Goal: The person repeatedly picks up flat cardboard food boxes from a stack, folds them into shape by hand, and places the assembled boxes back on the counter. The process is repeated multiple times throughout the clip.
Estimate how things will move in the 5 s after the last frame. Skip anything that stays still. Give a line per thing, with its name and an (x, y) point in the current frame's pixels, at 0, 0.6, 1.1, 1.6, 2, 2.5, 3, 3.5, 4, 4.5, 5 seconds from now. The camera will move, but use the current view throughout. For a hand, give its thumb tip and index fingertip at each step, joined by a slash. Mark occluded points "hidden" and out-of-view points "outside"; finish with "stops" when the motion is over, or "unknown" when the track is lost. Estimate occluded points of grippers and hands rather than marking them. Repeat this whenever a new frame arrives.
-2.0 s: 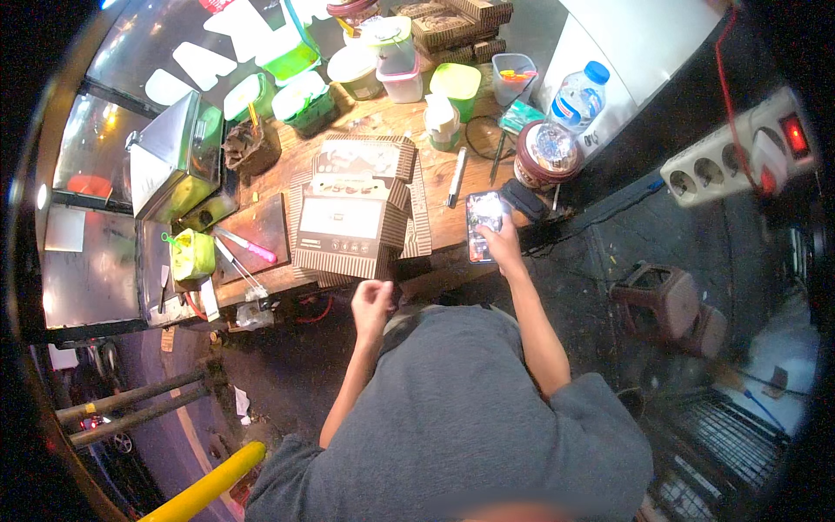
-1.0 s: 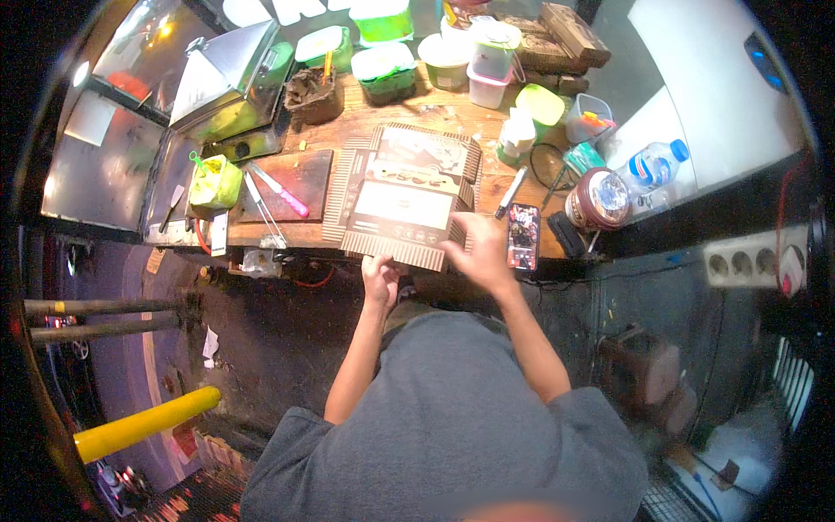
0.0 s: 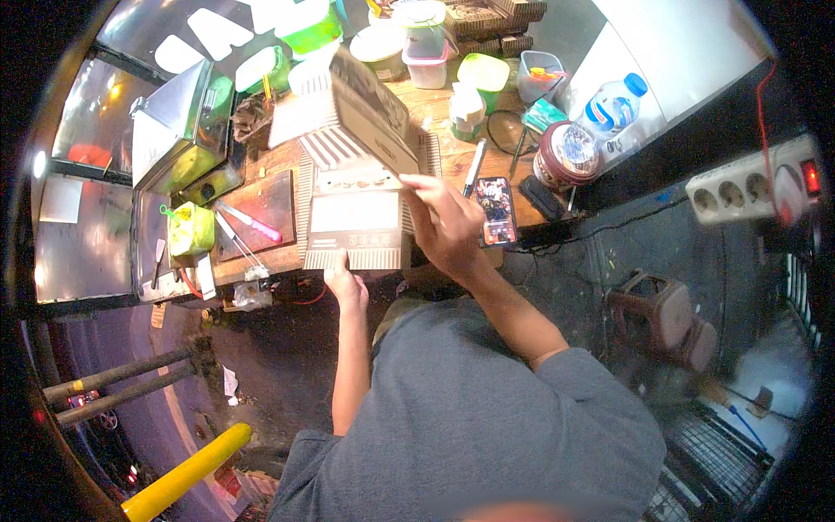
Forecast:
brown printed cardboard food box: (355, 115) (347, 228) (342, 235) (343, 242) (337, 246) (346, 250) (359, 259) (334, 275) (328, 273) (325, 252) (349, 245)
brown printed cardboard food box: (355, 213) (366, 173) stops
left hand: (341, 249)/(336, 242) (407, 274)/(380, 268) (399, 280)/(394, 280) (396, 289)/(394, 294) (404, 282)/(399, 286) (431, 302)/(417, 291) (431, 293)/(427, 284) (340, 243)/(327, 240) (401, 280)/(392, 264) (407, 282)/(389, 257) (406, 278)/(403, 255)
right hand: (406, 196)/(416, 196) (388, 275)/(397, 269) (415, 251)/(419, 244) (419, 257)/(424, 266) (413, 274)/(413, 273) (429, 294)/(432, 290) (430, 253)/(435, 253) (411, 288)/(408, 281) (399, 266)/(403, 261) (402, 274)/(407, 260) (394, 215)/(400, 196)

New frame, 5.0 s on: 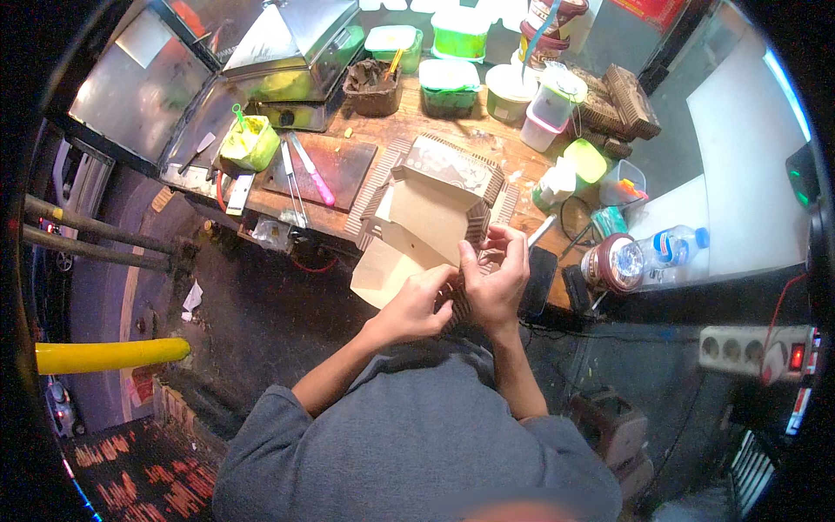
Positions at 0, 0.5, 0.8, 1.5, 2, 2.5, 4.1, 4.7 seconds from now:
brown printed cardboard food box: (417, 245) (418, 279) (416, 279) (427, 287) (406, 258) (447, 285) (414, 367) (414, 360)
left hand: (450, 300)/(458, 279) (433, 235)/(430, 228) (435, 256)/(434, 250) (441, 266)/(437, 264) (458, 291)/(456, 269) (366, 291)/(372, 293) (380, 395)/(376, 389) (382, 388)/(379, 380)
right hand: (476, 243)/(489, 230) (468, 264)/(469, 254) (463, 260)/(466, 252) (462, 273)/(460, 268) (452, 278)/(460, 275) (535, 267)/(542, 247) (384, 410)/(389, 410) (386, 400)/(390, 399)

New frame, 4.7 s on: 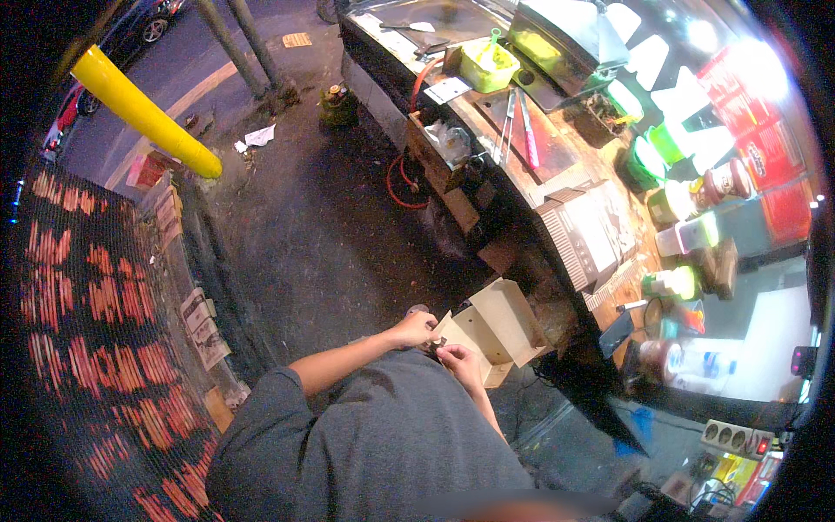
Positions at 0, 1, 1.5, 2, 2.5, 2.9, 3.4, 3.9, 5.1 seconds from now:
brown printed cardboard food box: (489, 333) (501, 327) (502, 332) (514, 318) (526, 339) (504, 292) (479, 315) (489, 298) (469, 298)
left hand: (440, 339)/(437, 330) (444, 347)/(445, 326) (454, 319)/(449, 315) (470, 314)/(473, 307) (469, 327)/(493, 309) (474, 302)/(489, 279) (466, 279)/(466, 274) (469, 293)/(477, 287) (436, 232)/(438, 212)
right hand: (438, 351)/(439, 353) (450, 332)/(458, 321) (457, 327)/(463, 325) (485, 317)/(488, 303) (488, 319)/(491, 307) (482, 310)/(487, 302) (485, 294)/(488, 288) (482, 300)/(487, 295) (552, 284)/(552, 267)

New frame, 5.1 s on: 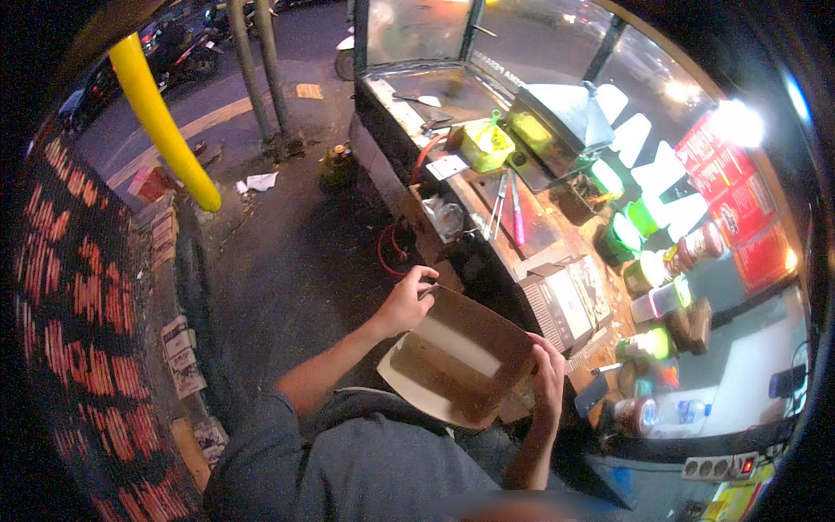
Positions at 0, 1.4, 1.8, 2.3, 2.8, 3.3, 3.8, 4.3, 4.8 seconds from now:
brown printed cardboard food box: (457, 358) (432, 397) (432, 398) (498, 343) (623, 308) (708, 303) (697, 303) stops
brown printed cardboard food box: (569, 300) (569, 300) (569, 300) (569, 300) (569, 300) (569, 300) (571, 302) (586, 303) (624, 293)
left hand: (429, 298)/(432, 280) (399, 391)/(406, 367) (389, 409)/(393, 366) (472, 292)/(479, 292) (560, 302)/(557, 305) (511, 299)/(508, 302) (537, 296)/(535, 293) (559, 290)/(562, 297) (538, 284)/(537, 291)
right hand: (532, 347)/(531, 333) (487, 407)/(484, 384) (473, 445)/(481, 388) (526, 360)/(515, 346) (635, 350)/(627, 339) (691, 315)/(708, 313) (671, 299)/(680, 296) (578, 313)/(578, 313) (631, 313)/(631, 311)

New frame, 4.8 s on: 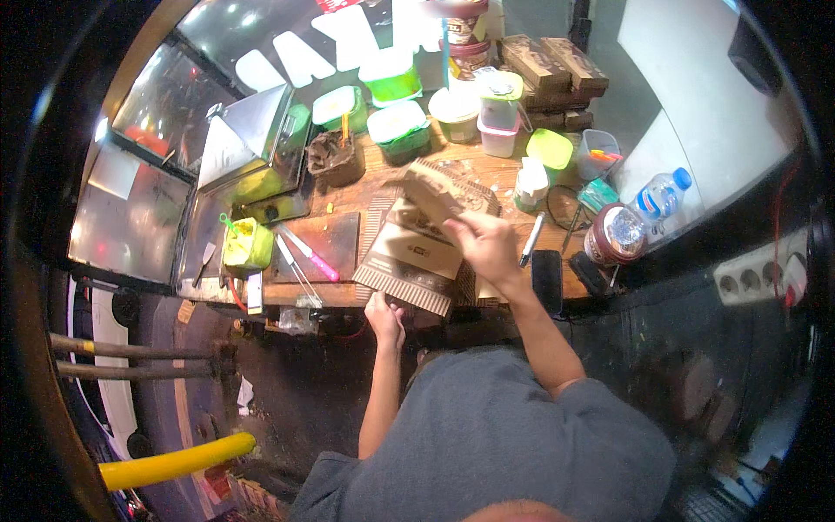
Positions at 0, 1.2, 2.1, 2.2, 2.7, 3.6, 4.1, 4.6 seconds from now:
brown printed cardboard food box: (434, 198) (399, 280) (405, 270) (407, 268) (409, 264) (418, 304) (381, 305) (383, 296)
stack of flat cardboard boxes: (415, 254) (479, 238) stops
left hand: (379, 288)/(385, 295) (454, 312)/(447, 318) (447, 338)/(441, 332) (442, 329)/(439, 327) (459, 331)/(453, 320) (399, 277)/(394, 271) (424, 321)/(420, 308) (447, 343)/(446, 326)
right hand: (451, 225)/(452, 218) (465, 312)/(465, 301) (475, 292)/(469, 298) (471, 299)/(468, 305) (455, 316)/(459, 317) (459, 317)/(461, 313) (457, 313)/(463, 310) (455, 321)/(459, 313)

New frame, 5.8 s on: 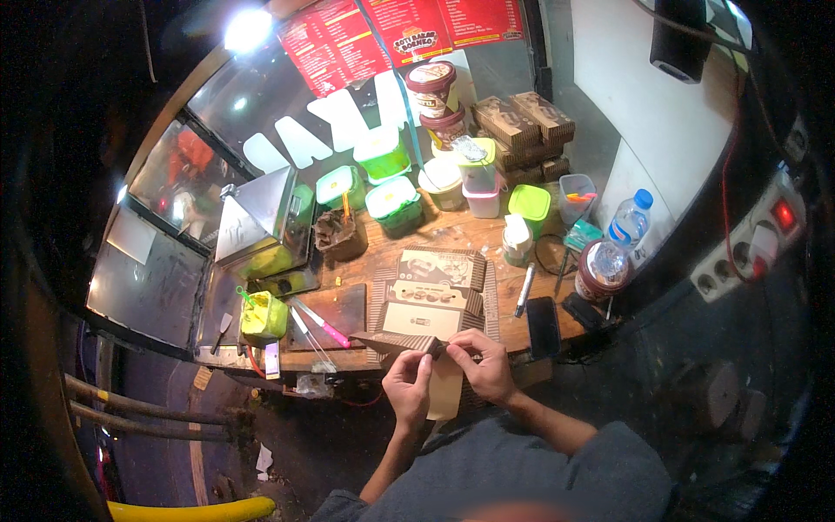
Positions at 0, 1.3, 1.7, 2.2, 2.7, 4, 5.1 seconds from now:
brown printed cardboard food box: (424, 368) (418, 338) (423, 343) (422, 329) (429, 330) (455, 350) (464, 347)
left hand: (426, 357)/(426, 355) (377, 380)/(382, 380) (381, 389)/(386, 388) (382, 384)/(393, 385) (391, 387)/(400, 384) (412, 402)/(413, 402) (430, 401)/(420, 404)
right hand: (449, 351)/(451, 347) (558, 162)/(585, 143) (639, 29)/(680, 24) (492, 242)/(508, 216) (417, 408)/(418, 391) (417, 413)/(424, 404) (414, 366)/(425, 359)

